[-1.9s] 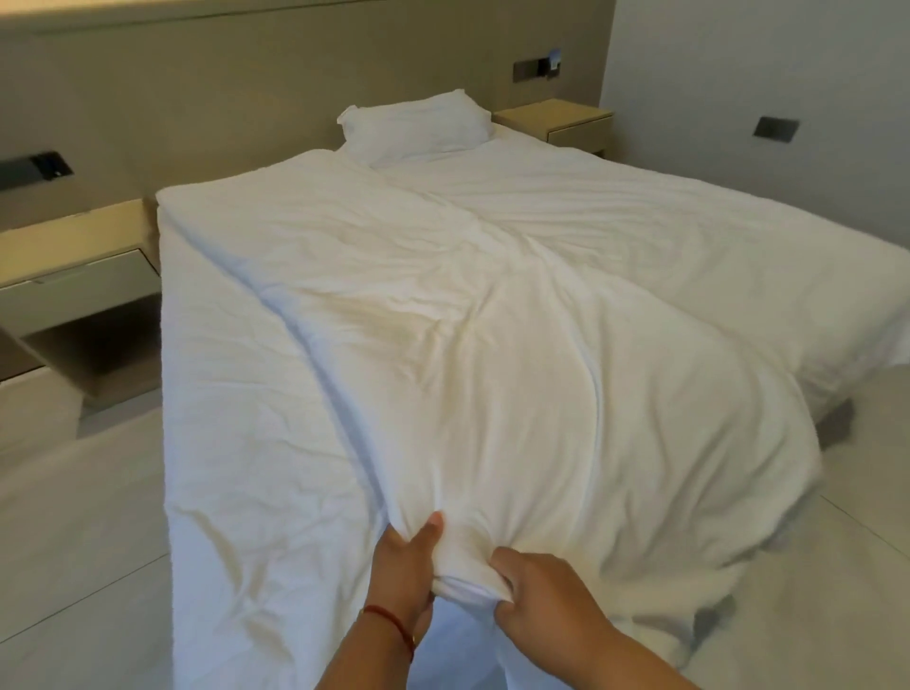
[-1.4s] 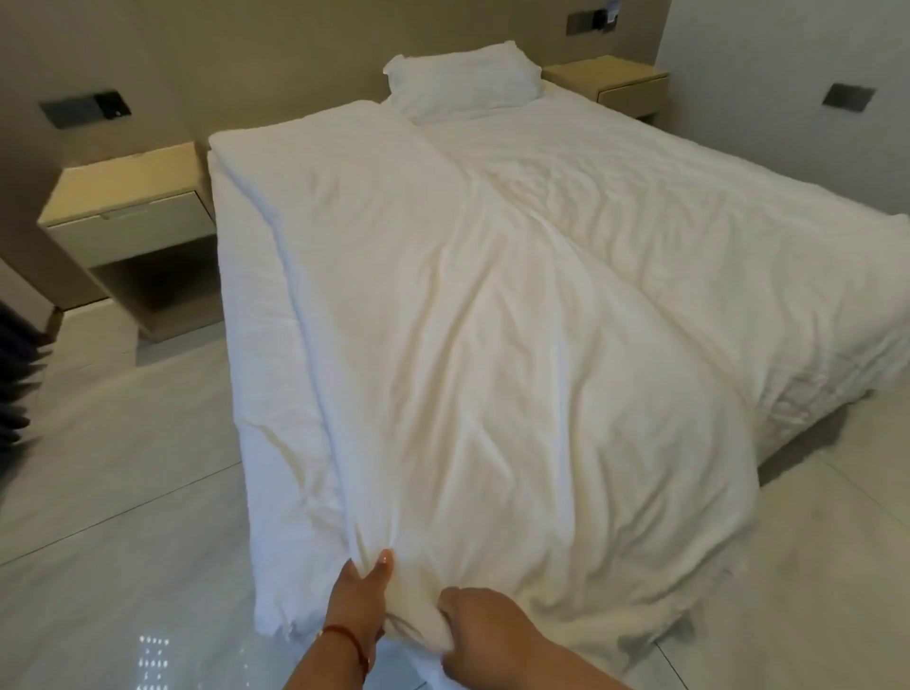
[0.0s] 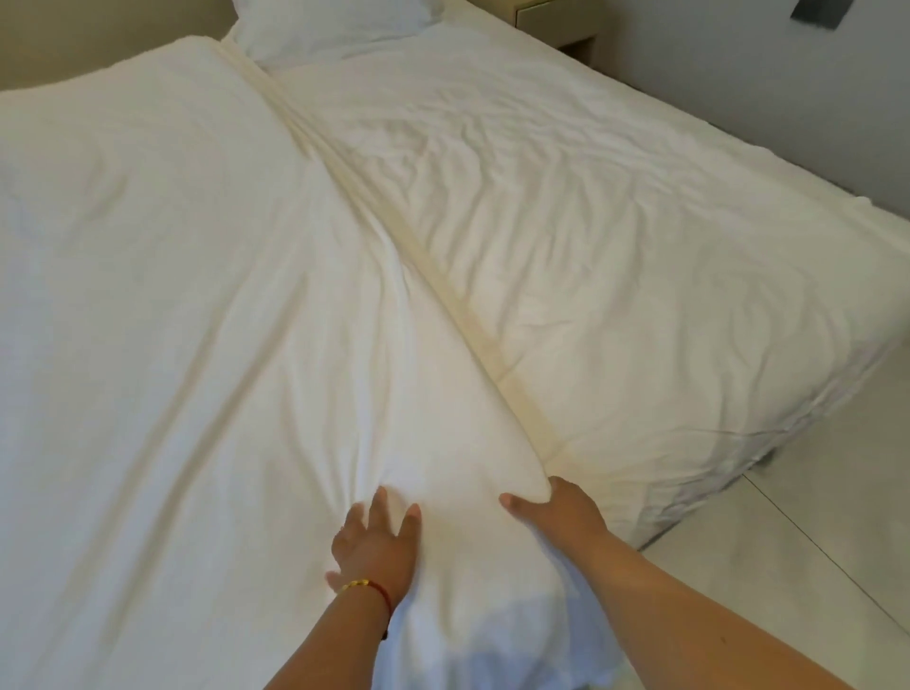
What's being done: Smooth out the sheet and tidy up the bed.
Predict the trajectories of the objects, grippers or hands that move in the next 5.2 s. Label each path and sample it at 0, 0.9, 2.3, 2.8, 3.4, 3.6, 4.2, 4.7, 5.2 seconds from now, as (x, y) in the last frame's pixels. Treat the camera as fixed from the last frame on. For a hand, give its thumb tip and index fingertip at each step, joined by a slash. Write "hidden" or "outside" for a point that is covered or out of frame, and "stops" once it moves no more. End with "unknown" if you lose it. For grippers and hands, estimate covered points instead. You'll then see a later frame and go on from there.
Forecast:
white blanket: (384, 285) (376, 268) (638, 158) (638, 158) (745, 114) (740, 112) (716, 94) (630, 117) (471, 402)
left hand: (410, 503)/(377, 484) (412, 415)/(384, 384) (842, 330)/(792, 322) (808, 273)/(784, 278) (855, 201)/(852, 167) (855, 209)/(857, 167) (804, 232)/(798, 223) (730, 274)/(728, 253) (593, 395)/(605, 364)
right hand: (502, 496)/(535, 495) (466, 415)/(478, 366) outside outside outside (875, 250)/(900, 254) (901, 288)/(880, 282) (880, 332)/(868, 306) (829, 539)/(809, 490)

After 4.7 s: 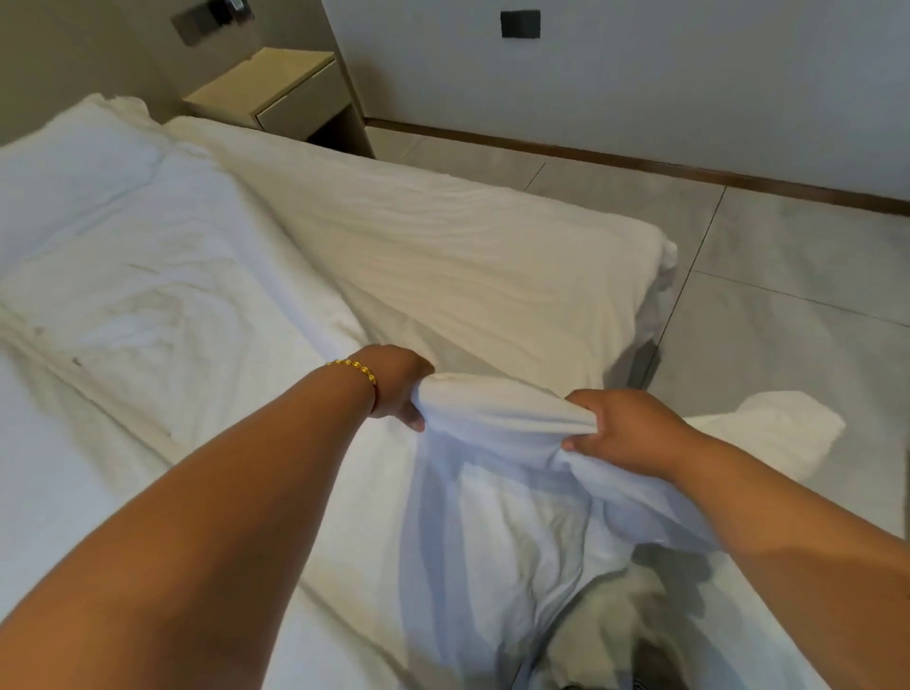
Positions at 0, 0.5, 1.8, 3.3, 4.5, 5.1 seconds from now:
white blanket: (213, 356) outside outside (392, 333) (392, 333) outside
left hand: (423, 424)/(420, 396) outside outside outside outside outside
right hand: (557, 443)/(551, 405) outside outside outside outside outside

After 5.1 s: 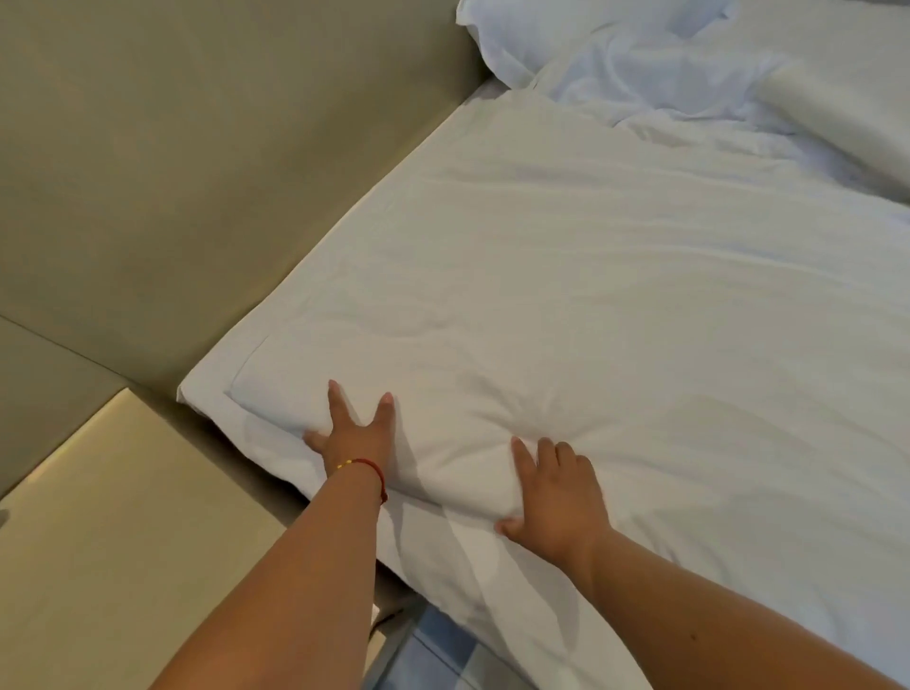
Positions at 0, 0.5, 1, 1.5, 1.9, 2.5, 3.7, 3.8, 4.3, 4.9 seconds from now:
white blanket: (640, 327) (647, 326) outside outside outside outside (814, 336) (795, 315) (694, 317) (581, 276)
left hand: (387, 391)/(327, 381) (339, 398)/(314, 375) (709, 329)/(698, 283) (890, 351)/(881, 307) (882, 346)/(871, 313) (810, 194)/(812, 209) (641, 219)/(640, 251) (608, 206)/(615, 236) (452, 190)/(484, 211) (283, 233)/(323, 246)
right hand: (504, 550)/(532, 472) (468, 506)/(481, 491) (767, 352)/(754, 370) outside outside outside (790, 281)/(792, 328) (747, 239)/(761, 252) (666, 266)/(647, 319) (334, 306)/(344, 280)

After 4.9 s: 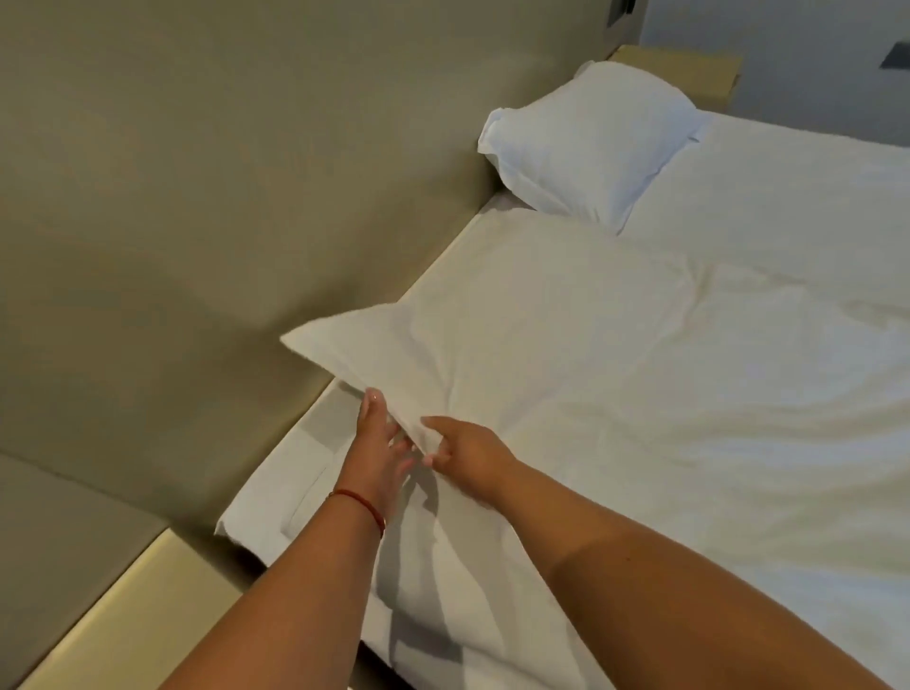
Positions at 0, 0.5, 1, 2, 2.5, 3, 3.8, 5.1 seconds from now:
white blanket: (654, 413) (648, 409) (679, 461) outside outside outside outside hidden
left hand: (378, 387)/(407, 391) (393, 369)/(405, 374) (360, 517)/(369, 522) outside/(874, 635) outside outside outside unknown
right hand: (421, 453)/(421, 418) (546, 503)/(531, 495) (599, 612)/(572, 592) outside outside outside outside unknown

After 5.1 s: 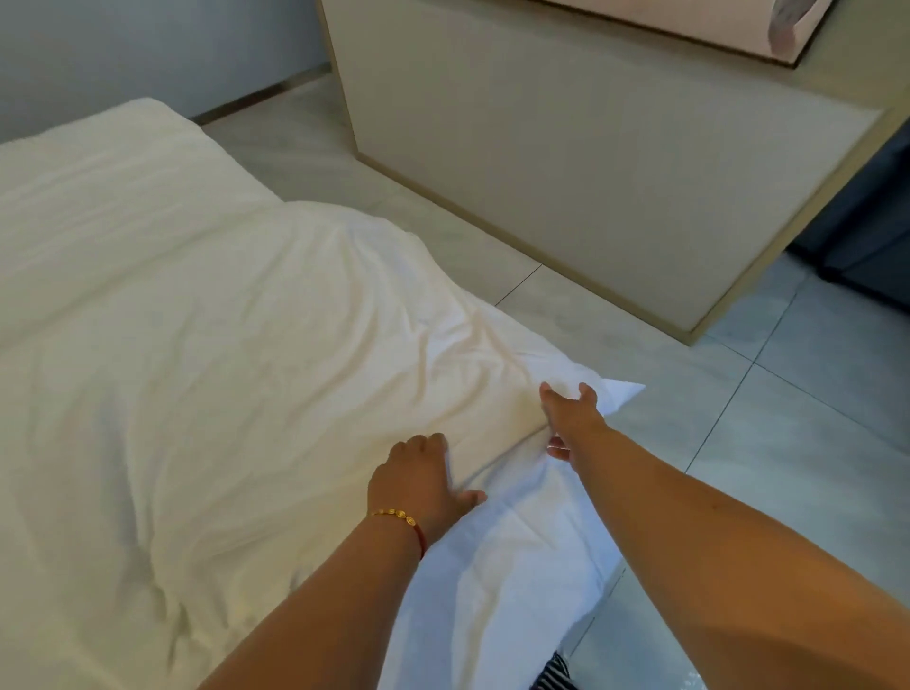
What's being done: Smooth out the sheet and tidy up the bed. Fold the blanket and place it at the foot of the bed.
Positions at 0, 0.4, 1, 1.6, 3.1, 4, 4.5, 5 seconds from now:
white blanket: (242, 413) (290, 353) (252, 403) (39, 643) hidden hidden hidden hidden
left hand: (476, 488)/(443, 445) (512, 344)/(501, 355) (420, 437)/(385, 415) outside unknown
right hand: (542, 382)/(579, 387) (598, 294)/(604, 278) (457, 393)/(471, 368) (255, 599)/(286, 522) unknown

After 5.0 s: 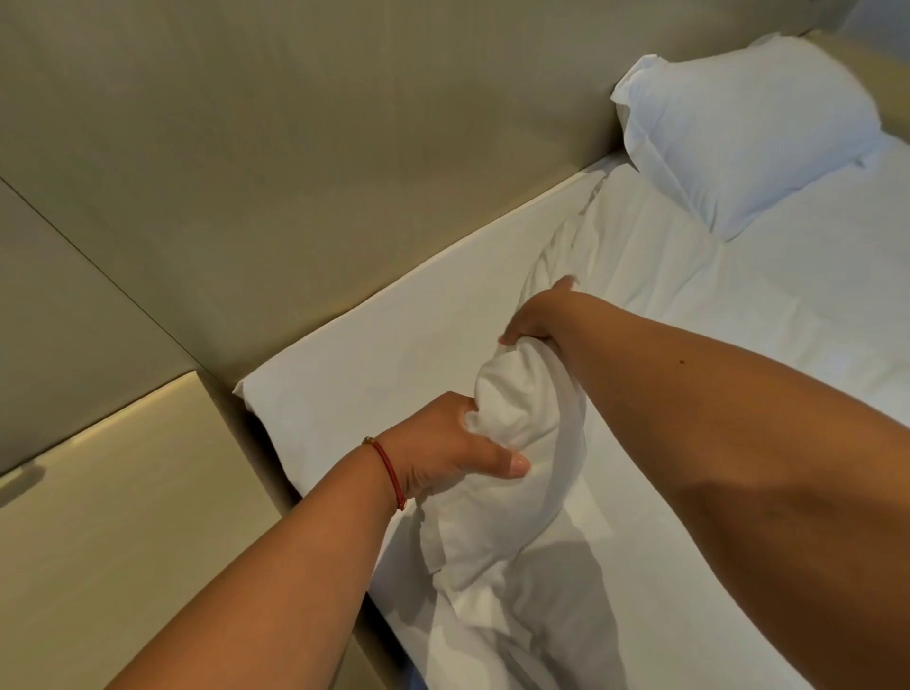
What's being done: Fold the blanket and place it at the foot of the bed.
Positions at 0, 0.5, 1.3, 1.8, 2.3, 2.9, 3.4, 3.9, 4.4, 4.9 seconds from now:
white blanket: (611, 455) (712, 538) outside outside outside outside outside outside outside outside
left hand: (526, 469)/(523, 432) (784, 579)/(777, 507) unknown
right hand: (507, 320)/(561, 300) (774, 309)/(806, 251) outside outside outside outside outside outside outside unknown

